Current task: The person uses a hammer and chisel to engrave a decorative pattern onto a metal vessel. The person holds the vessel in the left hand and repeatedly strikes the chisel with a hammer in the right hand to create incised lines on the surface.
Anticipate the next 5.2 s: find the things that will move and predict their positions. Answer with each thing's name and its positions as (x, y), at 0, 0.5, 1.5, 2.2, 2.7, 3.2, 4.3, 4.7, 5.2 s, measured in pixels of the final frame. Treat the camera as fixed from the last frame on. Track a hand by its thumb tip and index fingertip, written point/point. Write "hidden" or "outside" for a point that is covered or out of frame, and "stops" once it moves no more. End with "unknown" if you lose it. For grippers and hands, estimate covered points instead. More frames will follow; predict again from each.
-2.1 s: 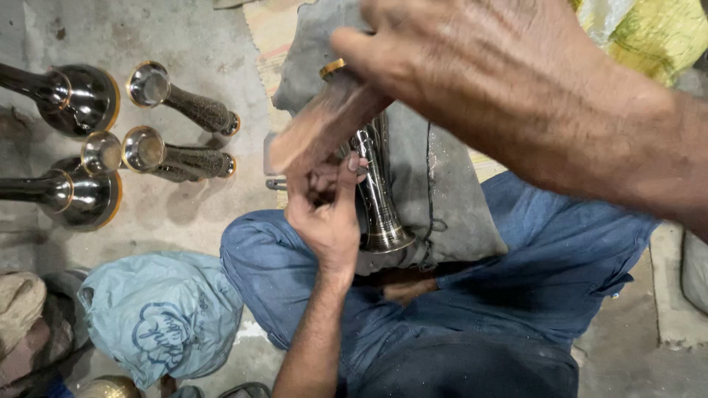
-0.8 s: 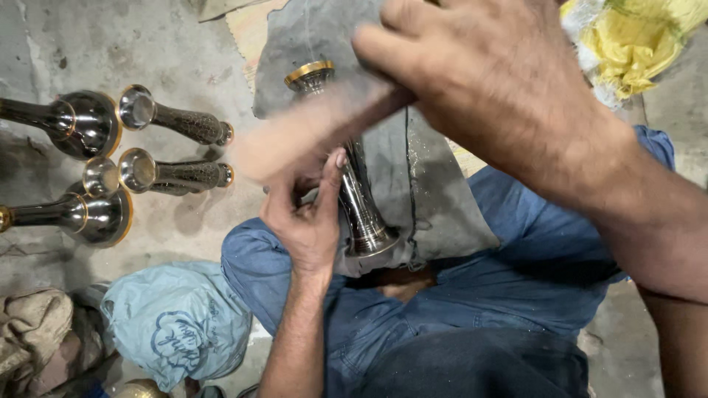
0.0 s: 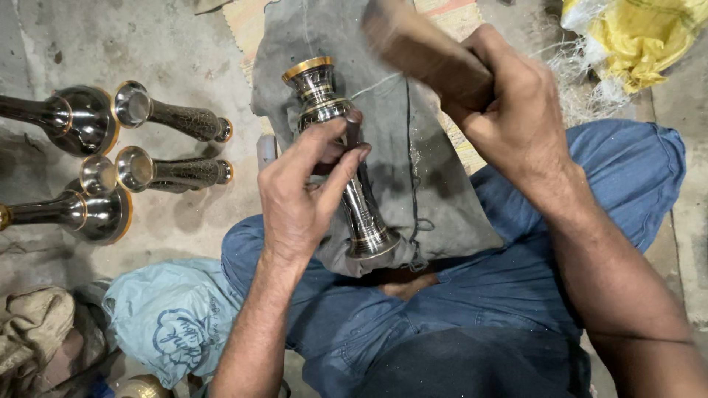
wooden block mallet: (440, 62) (458, 117) (456, 242) (356, 110) (310, 82) (293, 113) (317, 64) (389, 57) (467, 126)
small metal chisel: (353, 133) (386, 133) (343, 130) (333, 134) (327, 137) (316, 155) (319, 148) (344, 134) (377, 152)
left hand: (361, 155)/(342, 121) (383, 156)/(381, 118) (346, 160)/(341, 124) (343, 150)/(333, 133) (345, 150)/(328, 130) (337, 154)/(321, 154) (340, 156)/(319, 145) (352, 153)/(340, 130) (381, 170)/(383, 132)
right hand: (449, 88)/(463, 71) (471, 139)/(467, 119) (443, 218)/(447, 195) (404, 108)/(381, 73) (333, 38)/(330, 26) (317, 55)/(305, 48) (388, 53)/(382, 24) (440, 75)/(449, 41) (484, 124)/(505, 104)

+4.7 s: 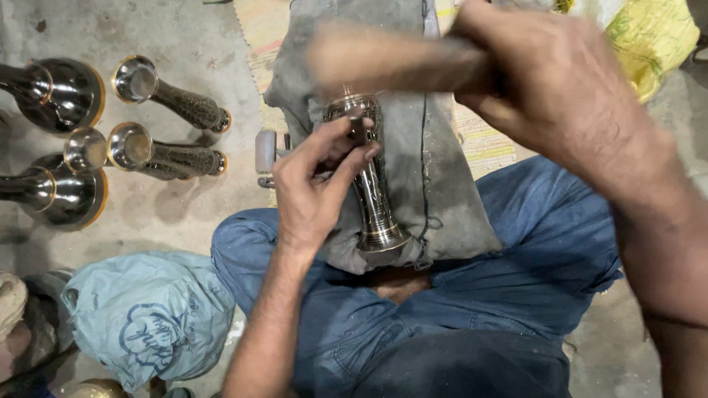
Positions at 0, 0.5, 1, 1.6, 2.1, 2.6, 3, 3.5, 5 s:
wooden block mallet: (415, 62) (473, 138) (524, 149) (400, 101) (328, 102) (334, 125) (334, 120) (380, 70) (455, 107)
small metal chisel: (358, 133) (392, 152) (405, 168) (345, 146) (326, 153) (329, 166) (324, 167) (338, 143) (385, 147)
left hand: (364, 152)/(355, 128) (393, 170)/(399, 133) (387, 185)/(406, 153) (353, 159)/(348, 139) (349, 163)/(330, 153) (345, 168)/(333, 160) (343, 165)/(323, 164) (358, 160)/(341, 139) (379, 174)/(373, 151)
right hand: (459, 84)/(474, 54) (488, 137)/(510, 120) (490, 146)/(511, 137) (444, 100)/(457, 70) (376, 67)/(371, 45) (381, 82)/(363, 61) (396, 85)/(380, 63) (424, 83)/(441, 45) (479, 127)/(483, 114)

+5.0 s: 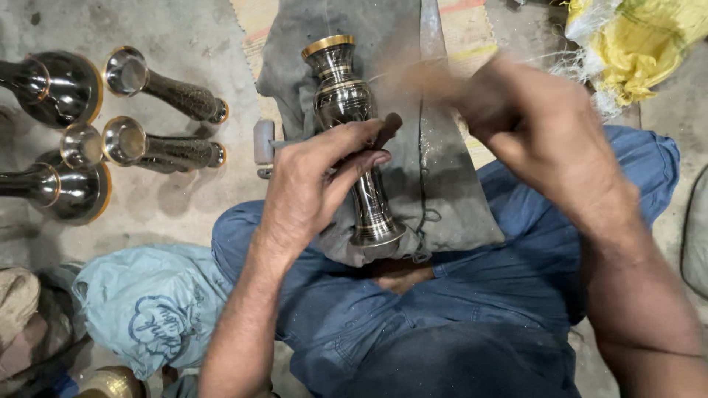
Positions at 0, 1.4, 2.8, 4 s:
wooden block mallet: (456, 91) (350, 107) (526, 116) (420, 114)
small metal chisel: (383, 135) (337, 151) (420, 153) (311, 131)
left hand: (378, 164)/(370, 140) (352, 160)/(335, 158) (408, 176)/(418, 144) (337, 138)/(305, 119)
right hand: (482, 112)/(486, 98) (421, 48)/(419, 37) (478, 139)/(493, 132) (457, 140)/(452, 94)

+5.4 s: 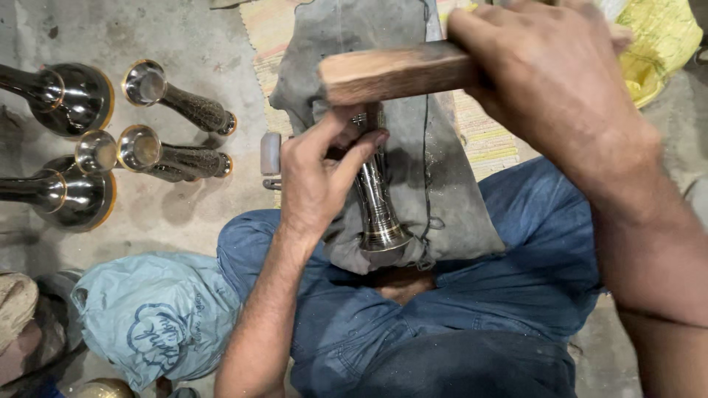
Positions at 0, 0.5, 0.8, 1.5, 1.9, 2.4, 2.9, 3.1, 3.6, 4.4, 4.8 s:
wooden block mallet: (418, 71) (527, 120) (486, 162) (511, 148) (563, 166) (541, 159) (464, 138) (456, 143) (447, 102) (370, 84) (426, 40)
small metal chisel: (354, 125) (412, 138) (419, 160) (394, 131) (414, 160) (403, 158) (380, 155) (370, 147) (345, 130) (335, 132) (361, 115)
left hand: (378, 139)/(362, 114) (404, 161)/(415, 121) (407, 175)/(431, 154) (388, 154)/(399, 116) (397, 173)/(422, 147) (390, 172)/(413, 138) (378, 172)/(392, 133) (375, 173)/(383, 136) (354, 144)/(333, 117) (353, 139)/(330, 128) (371, 136)/(355, 110)
right hand: (458, 72)/(474, 42) (481, 118)/(498, 122) (488, 118)/(513, 124) (481, 120)/(497, 122) (498, 123)/(516, 131) (489, 127)/(509, 129) (489, 134)/(501, 116) (488, 126)/(500, 109) (462, 111)/(476, 86) (432, 47)/(435, 30) (465, 59)/(477, 37)

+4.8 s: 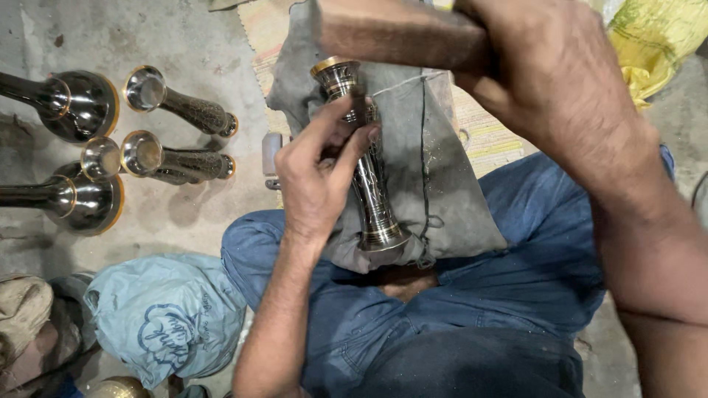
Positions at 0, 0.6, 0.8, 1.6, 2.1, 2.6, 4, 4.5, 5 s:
wooden block mallet: (420, 35) (487, 104) (504, 106) (504, 166) (485, 186) (485, 137) (446, 79) (414, 57) (371, 28)
small metal chisel: (358, 113) (404, 115) (411, 130) (421, 166) (413, 171) (405, 130) (355, 113) (328, 118) (335, 110)
left hand: (369, 134)/(352, 109) (399, 143)/(398, 104) (402, 156)/(411, 118) (400, 176)/(421, 156) (383, 176)/(412, 156) (393, 155)/(407, 119) (357, 135)/(348, 103) (349, 126)/(324, 114) (356, 126)/(337, 106)
right hand: (461, 53)/(472, 30) (475, 116)/(495, 107) (475, 123)/(494, 115) (473, 124)/(490, 129) (474, 126)/(489, 129) (476, 122)/(489, 114) (471, 95)/(489, 71) unknown

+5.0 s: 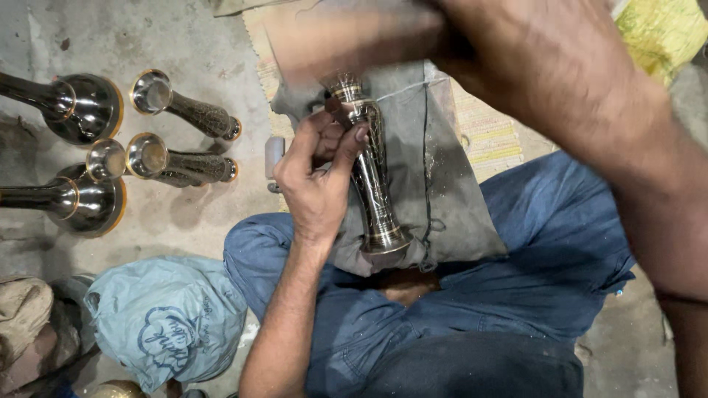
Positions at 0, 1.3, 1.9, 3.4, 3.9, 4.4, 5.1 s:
wooden block mallet: (376, 35) (532, 109) (506, 132) (354, 53) (373, 15) (406, 24) (461, 82)
small metal chisel: (340, 115) (419, 137) (409, 133) (327, 117) (345, 97) (351, 96) (396, 107)
left hand: (360, 131)/(341, 111) (400, 160)/(415, 125) (390, 155)/(409, 119) (344, 122)/(326, 111) (363, 119)/(340, 96) (363, 119)/(342, 91) (398, 133)/(397, 94)
right hand: (439, 46)/(442, 10) (487, 121)/(507, 118) (488, 117)/(508, 117) (430, 27)/(432, 8) (443, 28)/(463, 8) (464, 51)/(462, 23) (468, 81)/(485, 71)

